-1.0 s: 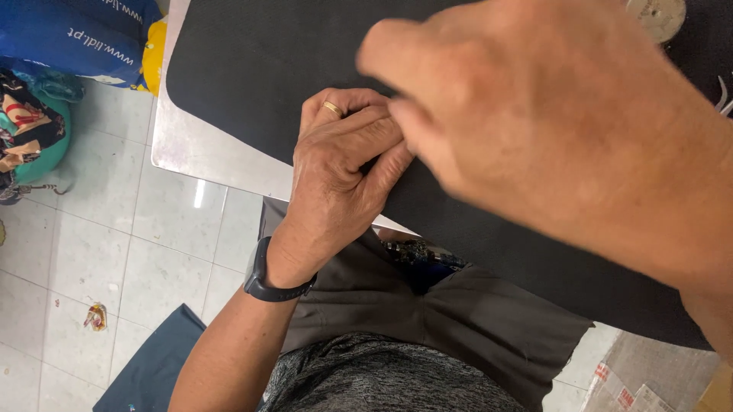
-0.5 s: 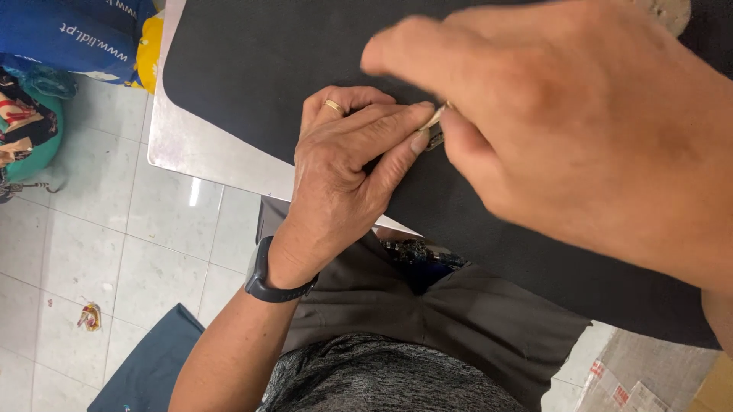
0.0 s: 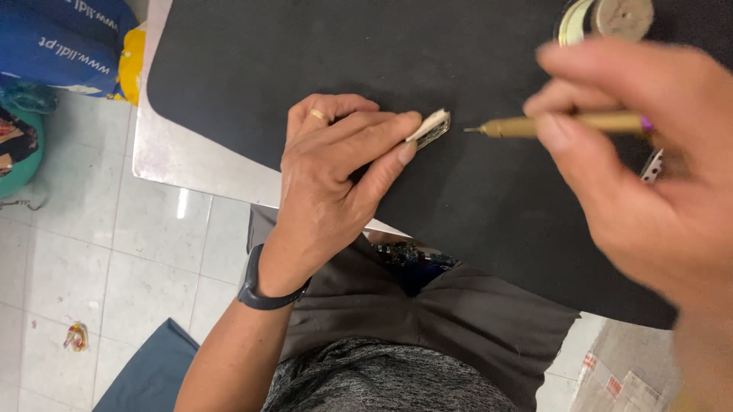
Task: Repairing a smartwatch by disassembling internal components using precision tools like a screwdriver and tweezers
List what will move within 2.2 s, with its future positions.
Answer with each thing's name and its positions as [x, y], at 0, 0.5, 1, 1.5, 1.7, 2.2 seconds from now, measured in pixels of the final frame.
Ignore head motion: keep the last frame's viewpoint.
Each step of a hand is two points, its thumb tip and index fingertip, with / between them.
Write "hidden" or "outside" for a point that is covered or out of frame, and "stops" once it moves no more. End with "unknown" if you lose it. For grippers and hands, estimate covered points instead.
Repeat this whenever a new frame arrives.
gold smartwatch case: [431, 128] [438, 141] [433, 155] [427, 187] [431, 178] [434, 170]
gold precision screwdriver: [561, 125] [544, 186] [527, 170] [494, 145] stops
left hand: [411, 146]/[418, 124] [416, 149]/[463, 113] [414, 144]/[418, 148] [405, 190]/[403, 181] [398, 186]/[389, 185] [389, 180]/[380, 180]
right hand: [559, 123]/[582, 66] [545, 180]/[583, 152] [549, 175]/[539, 189] [428, 199]/[460, 163] [447, 192]/[472, 150] [449, 195]/[483, 138]

